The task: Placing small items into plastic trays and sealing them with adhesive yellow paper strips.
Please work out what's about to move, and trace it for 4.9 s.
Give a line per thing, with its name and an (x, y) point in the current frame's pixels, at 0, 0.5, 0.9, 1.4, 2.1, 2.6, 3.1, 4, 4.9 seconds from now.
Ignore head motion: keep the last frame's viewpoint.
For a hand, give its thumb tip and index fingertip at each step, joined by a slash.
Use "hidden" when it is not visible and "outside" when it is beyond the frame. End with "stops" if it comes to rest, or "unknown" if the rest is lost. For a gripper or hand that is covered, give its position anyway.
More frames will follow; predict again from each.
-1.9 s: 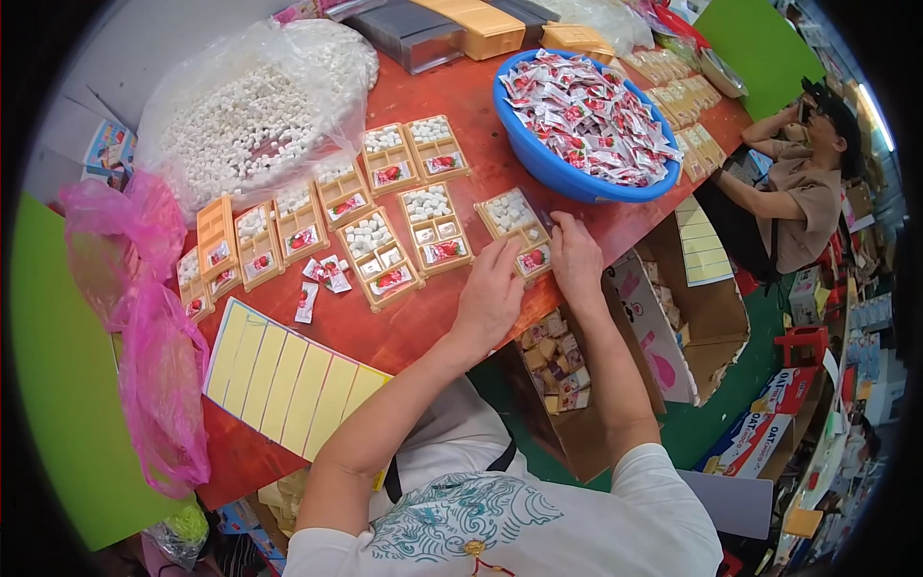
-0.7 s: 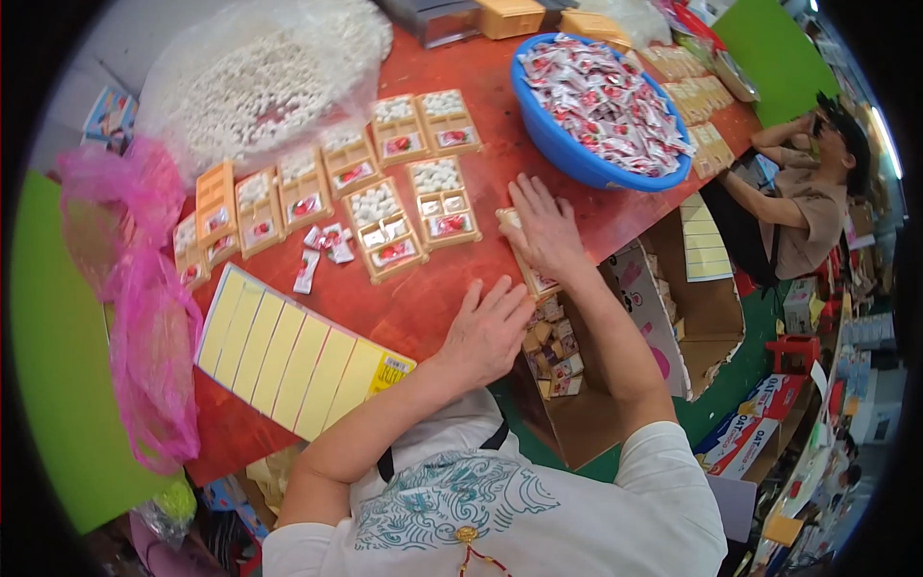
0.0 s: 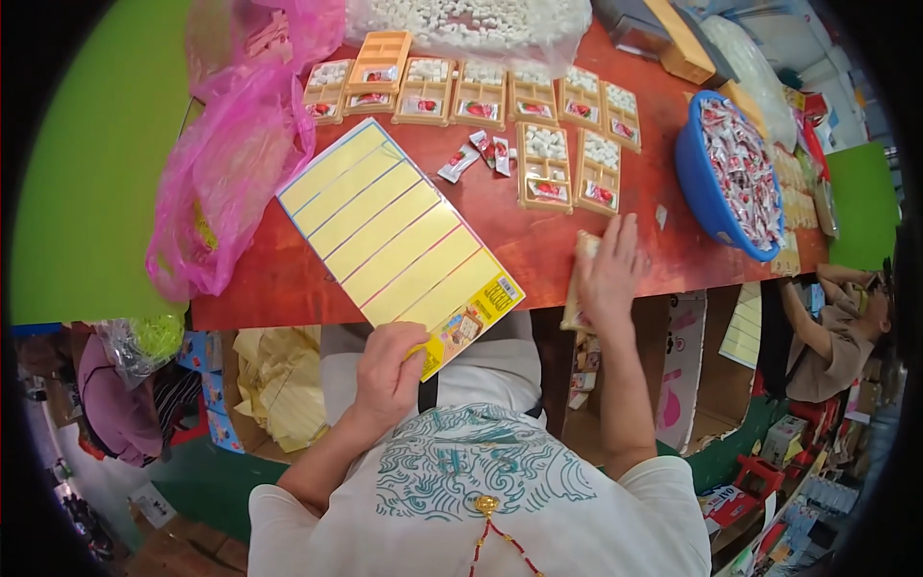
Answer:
filled beige plastic tray with clear lid: (587, 283) (530, 278) (517, 257) (528, 245) stops
pale yellow striped sticker backing sheet: (395, 242) (391, 242) (390, 247) (382, 243) (384, 239) (387, 236) (409, 233) (349, 244) (348, 261)
yellow printed adhesive label strip: (464, 326) (456, 331) (467, 331) (466, 312) (478, 303) (481, 301) (484, 306) (617, 231) (477, 317)
left hand: (417, 351)/(421, 337) (400, 351)/(400, 343) (396, 359)/(406, 359) (395, 345)/(403, 349) (410, 342)/(425, 347) (417, 346)/(432, 349) (416, 347)/(430, 349) (288, 314)/(292, 313) (466, 301)/(488, 287)
right hand: (583, 246)/(617, 215) (493, 266)/(492, 205) (484, 246)/(475, 195) (431, 365)/(419, 341) (432, 352)/(433, 344) (438, 346)/(439, 340) (440, 341)/(439, 336) (660, 277)/(650, 253) (522, 305)/(514, 290)

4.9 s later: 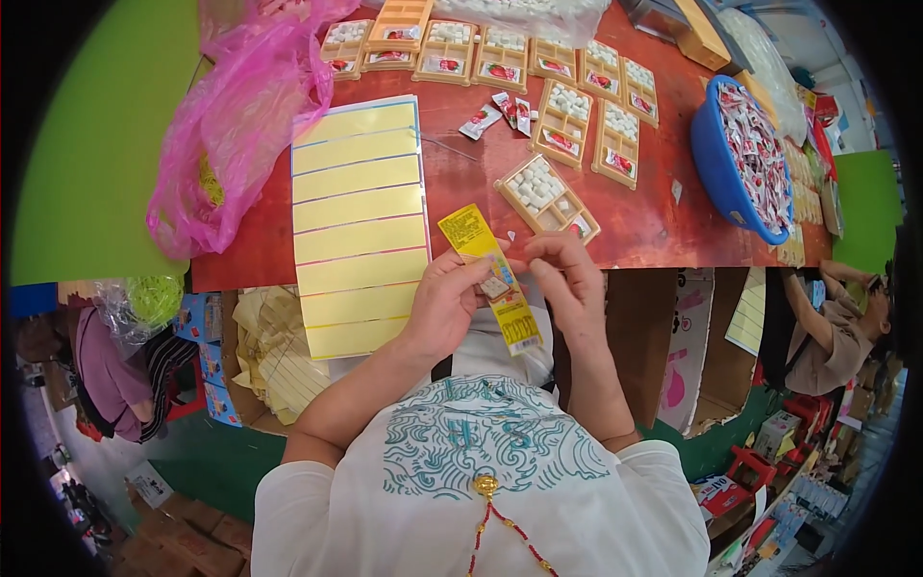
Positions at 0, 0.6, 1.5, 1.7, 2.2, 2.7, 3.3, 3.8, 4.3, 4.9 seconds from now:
filled beige plastic tray with clear lid: (548, 203) (548, 203) (547, 212) (533, 212) (533, 212) (533, 212) (532, 209) (530, 207) (530, 204) (532, 212)
yellow printed adhesive label strip: (492, 280) (492, 262) (583, 219) (564, 223) (522, 237) (523, 219) (524, 213) (525, 208) (526, 215) (534, 226)
left hand: (485, 259)/(507, 247) (474, 252)/(500, 234) (501, 185)/(496, 167) (488, 174)/(482, 148) (490, 211)/(490, 210) (490, 193)/(487, 187) (492, 186)/(488, 187) (524, 243)/(531, 206) (531, 270)/(533, 215) (528, 280)/(534, 219)
right hand: (542, 265)/(534, 249) (526, 270)/(527, 262) (603, 237)/(594, 235) (593, 246)/(586, 246) (562, 244)/(567, 243) (558, 220)/(564, 224) (553, 213)/(560, 216) (552, 211)/(560, 215) (563, 193)/(562, 167) (574, 182)/(567, 168)

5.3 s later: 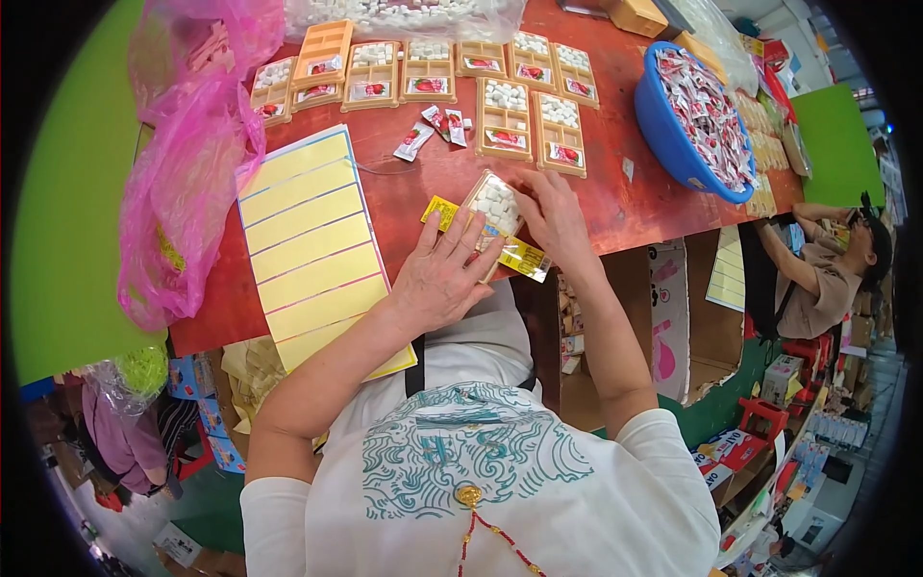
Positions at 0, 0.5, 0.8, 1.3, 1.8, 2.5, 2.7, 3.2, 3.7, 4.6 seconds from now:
filled beige plastic tray with clear lid: (482, 226) (491, 240) (495, 241) (493, 257) (481, 257) (472, 272) (450, 276) (425, 327) (413, 318) (402, 307)
yellow printed adhesive label strip: (487, 238) (493, 255) (495, 256) (492, 276) (489, 280) (469, 300) (487, 316) (459, 322) (444, 308) (427, 312)
left hand: (488, 293)/(499, 242) (488, 310)/(503, 259) (490, 315)/(505, 262) (473, 273)/(476, 236) (463, 265)/(473, 249) (440, 286)/(457, 252) (420, 275)/(454, 258) (364, 247)/(428, 312) (366, 239)/(412, 305) (376, 241)/(403, 288)
right hand: (519, 201)/(519, 185) (506, 198)/(514, 195) (507, 212)/(499, 197) (514, 243)/(512, 219) (523, 234)/(515, 206) (494, 279)/(484, 266) (487, 292)/(484, 280) (469, 323)/(474, 312) (476, 340)/(473, 319) (456, 291)/(444, 271)

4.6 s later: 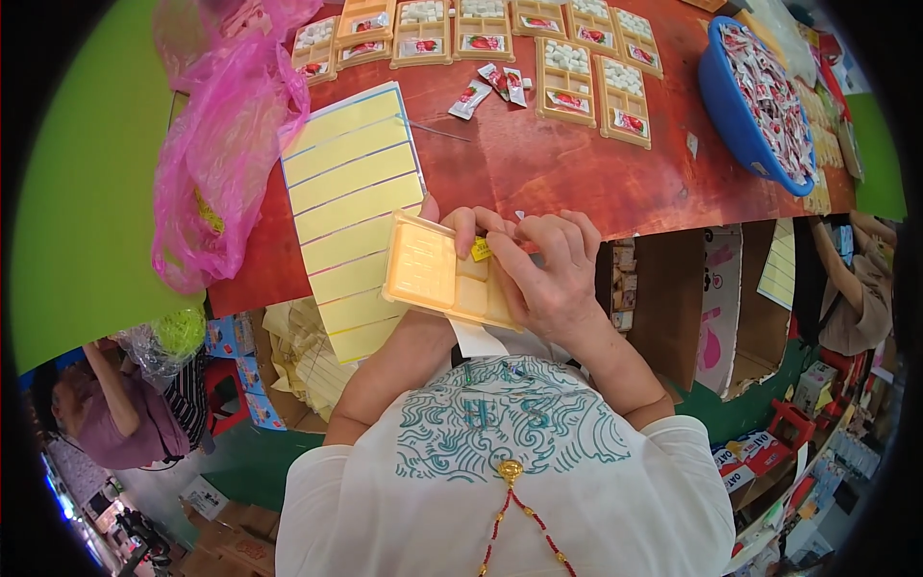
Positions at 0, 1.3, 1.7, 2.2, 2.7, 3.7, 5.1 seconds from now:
filled beige plastic tray with clear lid: (453, 274) (455, 271) (473, 250) (483, 224) (484, 226) (466, 226) (464, 220)
yellow printed adhesive label strip: (479, 280) (478, 279) (492, 272) (490, 249) (481, 258) (480, 240) (474, 230)
left hand: (426, 204)/(454, 254) (426, 194)/(458, 246) (412, 209)/(474, 183) (443, 222)/(465, 193) (463, 223)/(471, 198) (455, 222)/(452, 195) (444, 213)/(449, 187)
right hand: (511, 259)/(500, 238) (499, 261)/(492, 243) (519, 239)/(515, 231) (534, 221)/(532, 211) (532, 226)/(533, 219) (503, 228)/(506, 224) (500, 292)/(491, 270)

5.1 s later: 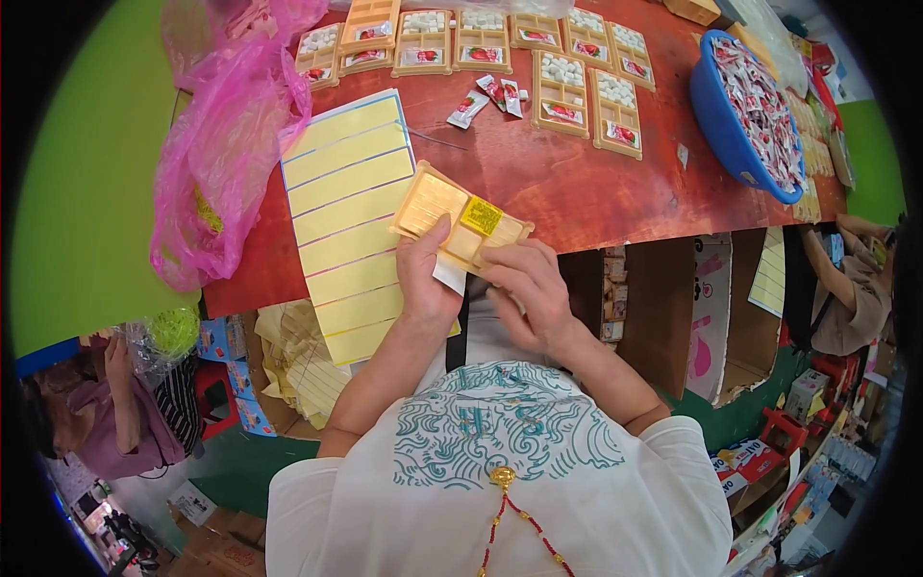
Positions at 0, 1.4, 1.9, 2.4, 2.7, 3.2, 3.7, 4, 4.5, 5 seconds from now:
yellow printed adhesive label strip: (470, 235) (459, 272) (474, 247) (464, 267) (468, 264) (472, 242) (473, 242) (472, 239) (466, 256) (466, 268)
right hand: (494, 296)/(487, 273) (499, 252)/(508, 227) (502, 228)/(503, 220) (500, 247)/(510, 224) (517, 213)/(516, 201) (496, 244)/(487, 225) (491, 254)/(478, 218) (497, 275)/(483, 242) (491, 268)/(482, 238) (528, 213)/(504, 208)

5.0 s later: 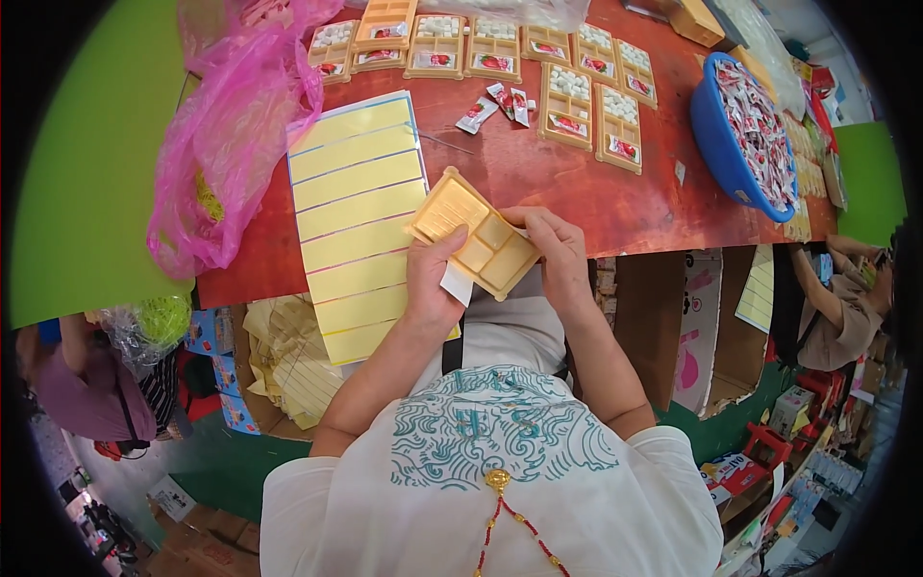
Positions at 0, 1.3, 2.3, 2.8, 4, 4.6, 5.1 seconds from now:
filled beige plastic tray with clear lid: (475, 234) (477, 238) (466, 239) (470, 233) (455, 234) (461, 233) (463, 228)
yellow printed adhesive label strip: (466, 271) (483, 255) (485, 248) (490, 246) (474, 249) stops
left hand: (461, 228)/(461, 201) (467, 230)/(468, 201) (460, 235)/(454, 202) (466, 238)/(476, 211) (469, 240)/(467, 214) (476, 240)/(473, 212) (446, 215)/(463, 199)
right hand: (530, 220)/(506, 214) (494, 233)/(504, 214) (507, 245)/(514, 239) (510, 243)/(515, 241) (499, 245)/(505, 210) (485, 250)/(491, 230) (488, 246)/(491, 229)

